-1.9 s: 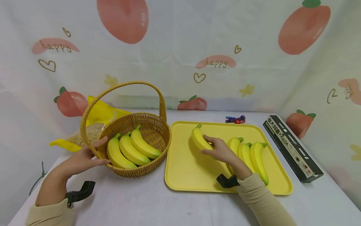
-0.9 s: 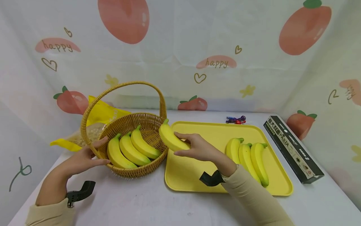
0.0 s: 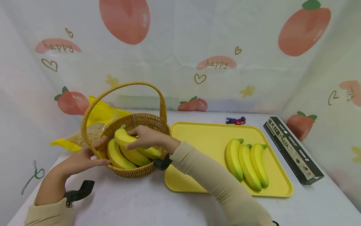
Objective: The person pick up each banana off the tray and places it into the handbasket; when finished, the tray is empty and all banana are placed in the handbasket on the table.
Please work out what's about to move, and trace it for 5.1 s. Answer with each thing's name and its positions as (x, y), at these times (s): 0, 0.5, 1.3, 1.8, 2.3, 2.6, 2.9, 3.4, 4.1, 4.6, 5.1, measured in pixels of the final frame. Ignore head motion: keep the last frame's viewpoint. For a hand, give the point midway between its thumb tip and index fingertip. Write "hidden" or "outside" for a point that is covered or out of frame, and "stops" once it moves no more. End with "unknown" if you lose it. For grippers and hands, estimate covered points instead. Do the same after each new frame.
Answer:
yellow banana: (125, 139) (114, 140) (114, 155) stops
right hand: (122, 141) (111, 142) (112, 156) (112, 155) (127, 151) (142, 147) (159, 148) (189, 147) (221, 143) (222, 146) (223, 146)

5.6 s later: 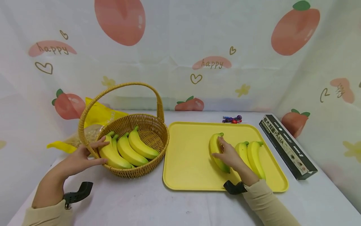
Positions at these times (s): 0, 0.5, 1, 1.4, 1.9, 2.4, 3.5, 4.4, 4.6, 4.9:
yellow banana: (216, 153) (212, 151) (207, 147) (199, 144) (176, 139) (148, 136) (123, 147) stops
right hand: (214, 146) (211, 150) (207, 148) (198, 147) (175, 142) (146, 139) (118, 145) (123, 144) (130, 144) (148, 142)

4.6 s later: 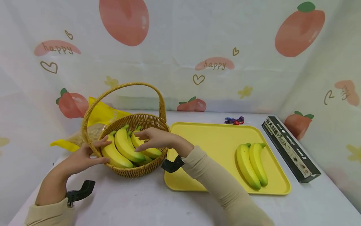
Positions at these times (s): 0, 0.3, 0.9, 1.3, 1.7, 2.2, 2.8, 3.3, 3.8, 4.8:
yellow banana: (246, 165) (246, 165) (246, 165) (246, 165) (246, 165) (246, 165) (236, 162) (228, 156) (226, 151) (218, 143)
right hand: (132, 143) (150, 142) (185, 144) (210, 149) (229, 154) (241, 160) (233, 155) (228, 153) (225, 150) (218, 145)

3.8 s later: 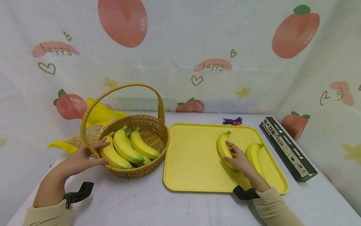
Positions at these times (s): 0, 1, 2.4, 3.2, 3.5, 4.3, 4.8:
yellow banana: (225, 151) (217, 143) (158, 137) (136, 142) stops
right hand: (224, 150) (217, 146) (159, 141) (133, 143) (134, 141) (148, 140) (173, 148)

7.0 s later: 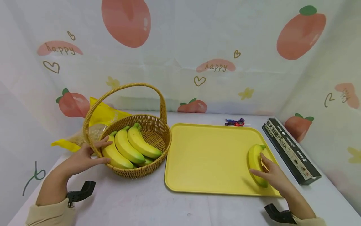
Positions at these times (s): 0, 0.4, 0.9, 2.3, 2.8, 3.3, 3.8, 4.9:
yellow banana: (255, 164) (255, 164) (253, 160) (193, 139) (158, 135) (147, 132) (146, 132) (146, 135)
right hand: (256, 163) (256, 164) (254, 162) (196, 145) (161, 139) (145, 132) stops

